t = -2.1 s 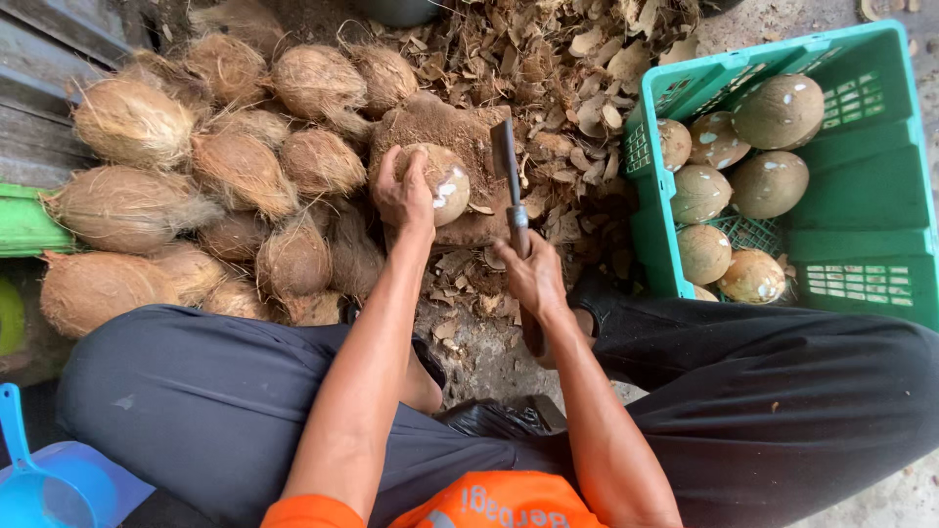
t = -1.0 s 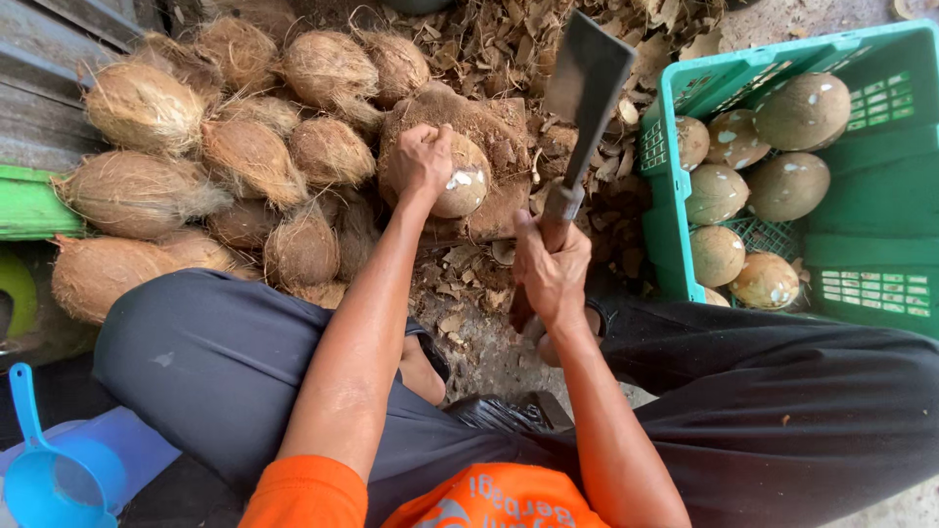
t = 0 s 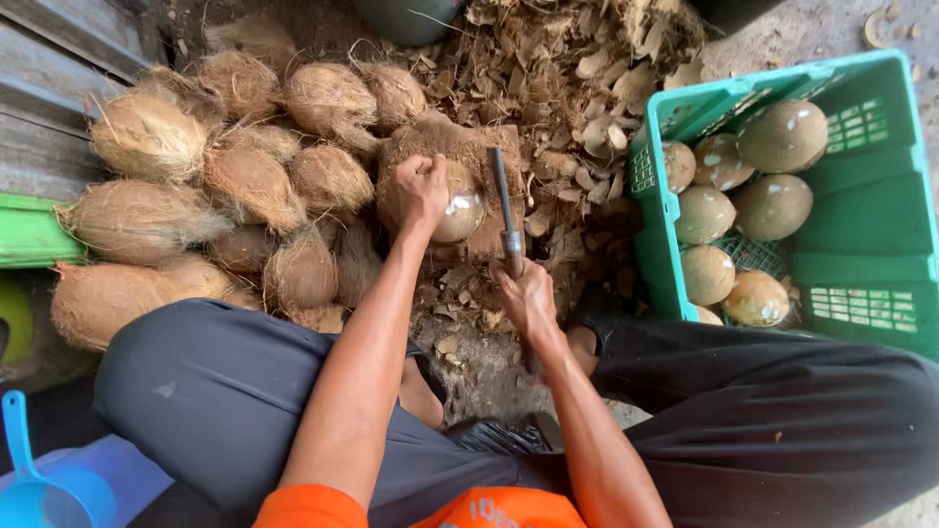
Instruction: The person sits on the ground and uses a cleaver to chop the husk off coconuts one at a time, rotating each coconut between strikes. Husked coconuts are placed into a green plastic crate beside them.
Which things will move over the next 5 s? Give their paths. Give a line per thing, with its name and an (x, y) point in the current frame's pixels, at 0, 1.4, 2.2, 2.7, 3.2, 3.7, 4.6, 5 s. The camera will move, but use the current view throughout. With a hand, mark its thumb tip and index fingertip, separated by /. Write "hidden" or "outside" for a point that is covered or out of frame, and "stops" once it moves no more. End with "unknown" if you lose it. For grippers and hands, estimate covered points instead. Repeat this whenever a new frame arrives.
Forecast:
cleaver with wooden handle: (512, 242) (506, 220) (536, 210) (538, 207) (521, 215) (501, 238) (532, 211) (517, 219)
left hand: (437, 149)/(436, 174) (426, 152)/(419, 162) (438, 165)/(429, 168) (435, 161)/(427, 167) (440, 150)/(419, 152) (429, 155)/(414, 161) (435, 142)/(442, 168) (437, 147)/(438, 163)
right hand: (499, 262)/(505, 278) (488, 248)/(497, 268) (506, 242)/(515, 266) (508, 241)/(513, 260) (499, 251)/(503, 260) (489, 265)/(501, 283) (506, 248)/(506, 258) (494, 249)/(493, 262)

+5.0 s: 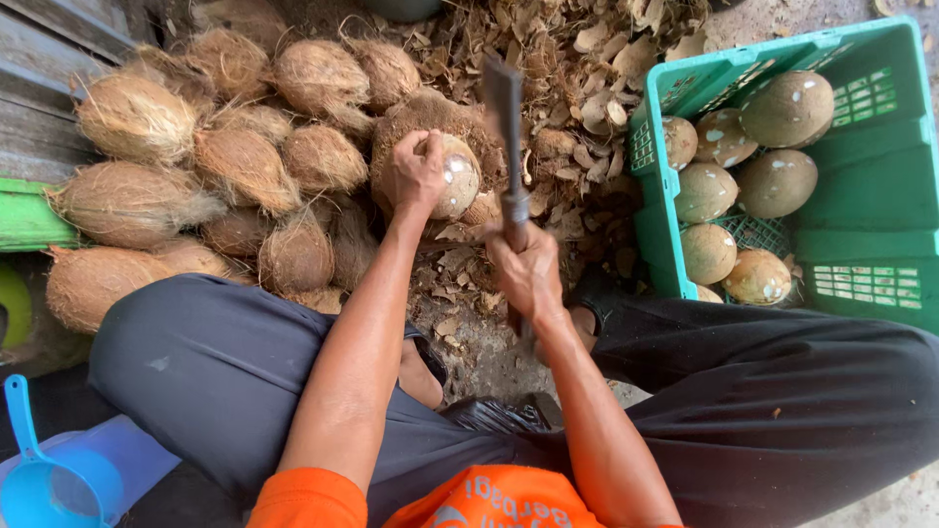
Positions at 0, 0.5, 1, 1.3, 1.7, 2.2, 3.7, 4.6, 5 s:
cleaver with wooden handle: (515, 205) (501, 210) (531, 192) (506, 214) (492, 229) (504, 211) (527, 196) (492, 221) (490, 226)
left hand: (433, 133)/(435, 150) (434, 137)/(437, 155) (433, 138)/(435, 154) (433, 140)/(435, 154) (425, 139)/(430, 148) (443, 158)/(430, 138) (435, 142)/(419, 140) (448, 151)/(422, 153) (451, 154)/(428, 138)
right hand: (492, 236)/(491, 249) (484, 229)/(500, 253) (499, 216)/(505, 243) (489, 236)/(491, 256) (479, 250)/(493, 272) (486, 240)/(496, 258) (503, 226)/(502, 244) (482, 250)/(494, 269) (470, 246)/(475, 264)

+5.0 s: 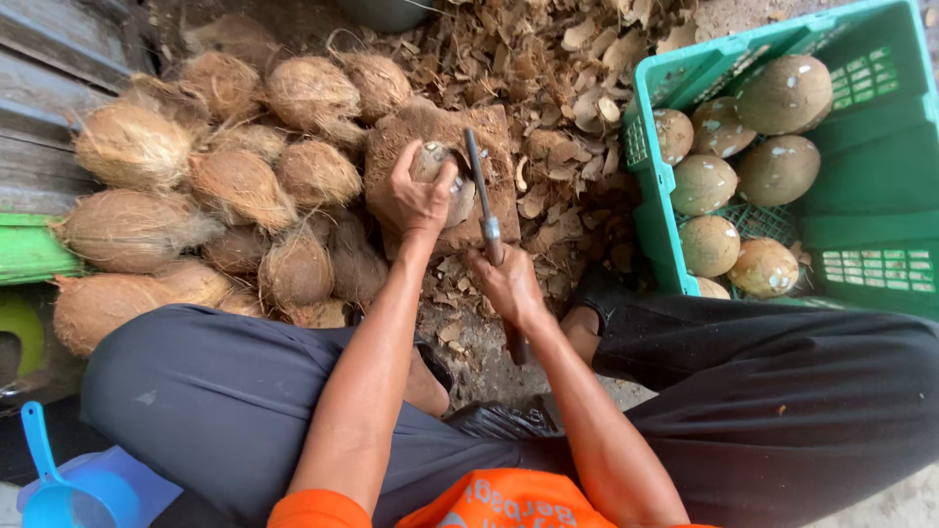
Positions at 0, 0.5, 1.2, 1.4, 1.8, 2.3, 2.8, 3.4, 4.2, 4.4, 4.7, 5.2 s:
round brown coconut with white spots: (439, 185) (447, 188) (450, 191) (449, 186) (434, 183) (436, 188) (435, 190) (417, 183) (437, 178) (429, 174) (434, 178) (449, 183)
cleaver with wooden handle: (490, 229) (522, 223) (506, 224) (516, 219) (501, 231) (519, 202) (514, 207) (514, 209) (565, 185) (499, 218) (518, 194) (514, 211)
left hand: (448, 160)/(425, 145) (447, 163)/(440, 150) (442, 167)/(436, 149) (435, 160)/(436, 146) (443, 153)/(405, 132) (428, 148)/(418, 159) (429, 150)/(418, 159) (438, 168)/(377, 162) (468, 187)/(432, 135) (421, 135)/(424, 147) (416, 140)/(423, 160) (439, 145)/(442, 162)
right hand: (471, 250)/(478, 268) (490, 259)/(514, 275) (499, 263)/(500, 281) (503, 257)/(506, 265) (490, 263)/(507, 279) (496, 236)/(505, 259) (490, 235)/(495, 252) (502, 240)/(505, 251) (539, 218)/(551, 228) (486, 241)/(497, 240) (499, 225)/(506, 243) (500, 244)/(506, 263)

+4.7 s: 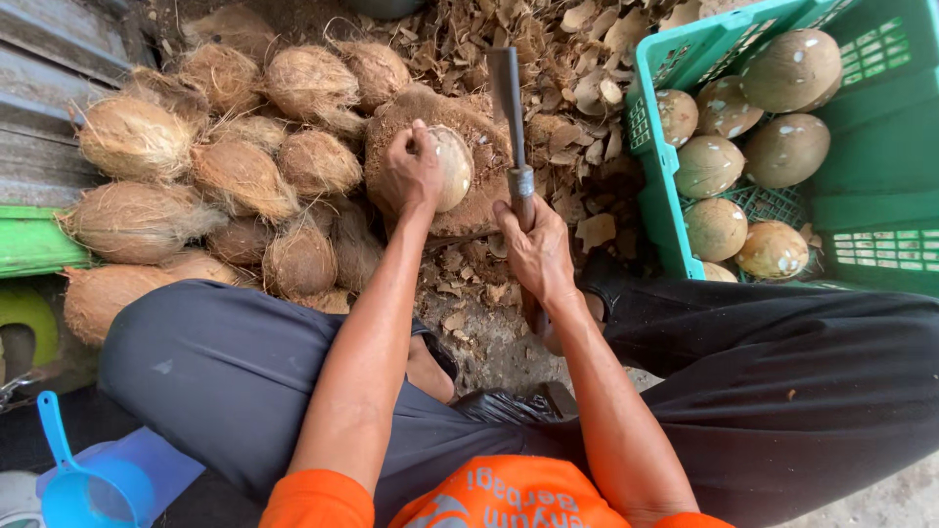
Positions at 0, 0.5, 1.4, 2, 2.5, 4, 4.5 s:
cleaver with wooden handle: (521, 182) (517, 199) (502, 206) (505, 203) (495, 215) (515, 198) (511, 199)
left hand: (418, 130)/(426, 151) (441, 135)/(444, 153) (440, 138)/(438, 148) (433, 137)/(434, 140) (428, 128)/(425, 146) (421, 135)/(416, 142) (426, 140)/(429, 156)
right hand: (502, 214)/(509, 231) (503, 232)/(509, 252) (486, 230)/(503, 254) (486, 236)/(496, 255) (481, 244)/(492, 264) (492, 224)/(504, 245) (494, 234)/(501, 252)

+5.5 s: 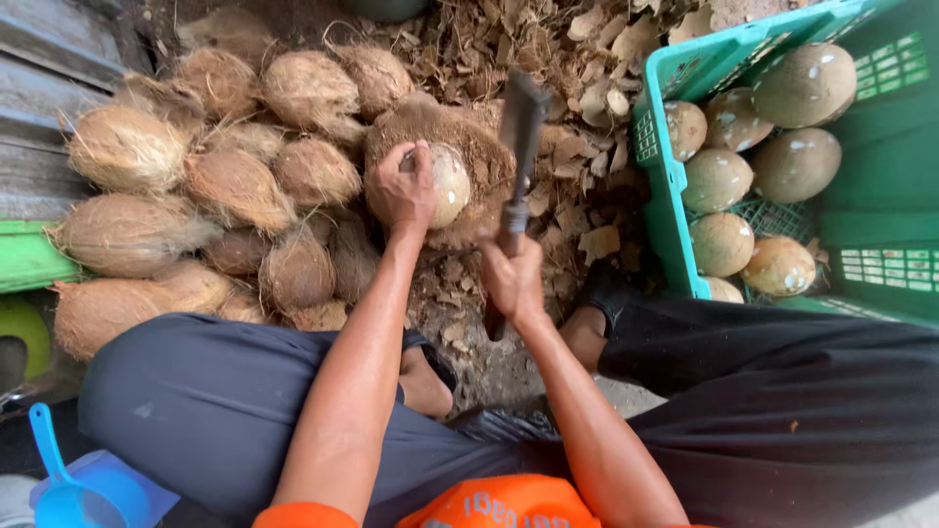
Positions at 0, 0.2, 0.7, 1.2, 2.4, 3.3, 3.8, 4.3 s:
round brown coconut with white spots: (434, 185) (430, 186) (429, 186) (417, 184) (406, 185) (451, 184) (450, 182) (447, 190)
cleaver with wooden handle: (515, 217) (490, 232) (488, 232) (515, 200) (492, 218) (527, 203) (534, 195) (509, 221)
left hand: (416, 142)/(420, 159) (416, 145)/(416, 156) (404, 154)/(406, 164) (406, 152)/(393, 171) (421, 165)/(396, 151) (446, 145)/(443, 164) (451, 148)/(444, 158) (448, 154)/(443, 166)
right hand: (480, 241)/(481, 255) (470, 252)/(472, 270) (471, 256)/(480, 275) (495, 230)/(506, 242) (477, 247)/(482, 249) (501, 228)/(506, 249) (507, 226)/(514, 244) (494, 255)/(512, 274)

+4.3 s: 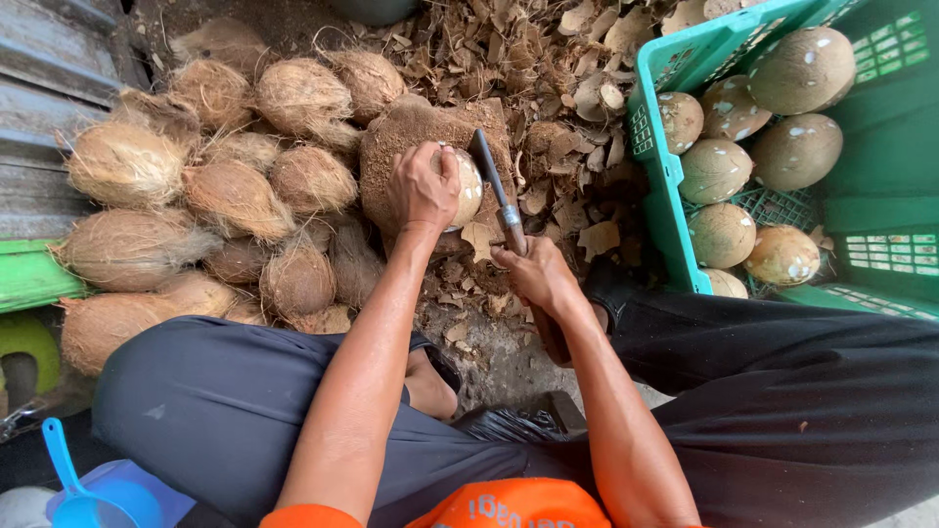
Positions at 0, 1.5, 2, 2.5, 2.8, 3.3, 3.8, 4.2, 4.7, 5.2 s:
round brown coconut with white spots: (446, 188) (440, 184) (439, 183) (423, 186) (423, 183) (421, 191) (419, 180) (425, 191) (427, 188) (438, 167)
cleaver with wooden handle: (509, 217) (529, 201) (509, 225) (511, 225) (494, 229) (604, 173) (498, 210) (481, 219) (501, 221) (487, 211)
left hand: (446, 152)/(441, 163) (421, 146)/(415, 167) (428, 145)/(422, 161) (411, 149)/(413, 157) (426, 159)/(377, 151) (431, 175)/(406, 150) (414, 143)/(386, 141) (410, 154)/(404, 172) (428, 162)/(411, 158) (454, 158)/(406, 139)
right hand: (495, 251)/(514, 270) (504, 236)/(516, 259) (502, 259)/(516, 270) (502, 262)/(507, 271) (487, 266)/(497, 273) (568, 202)/(573, 219) (482, 237)/(503, 261) (467, 247)/(488, 266) (490, 245)/(499, 260) (474, 237)/(489, 254)

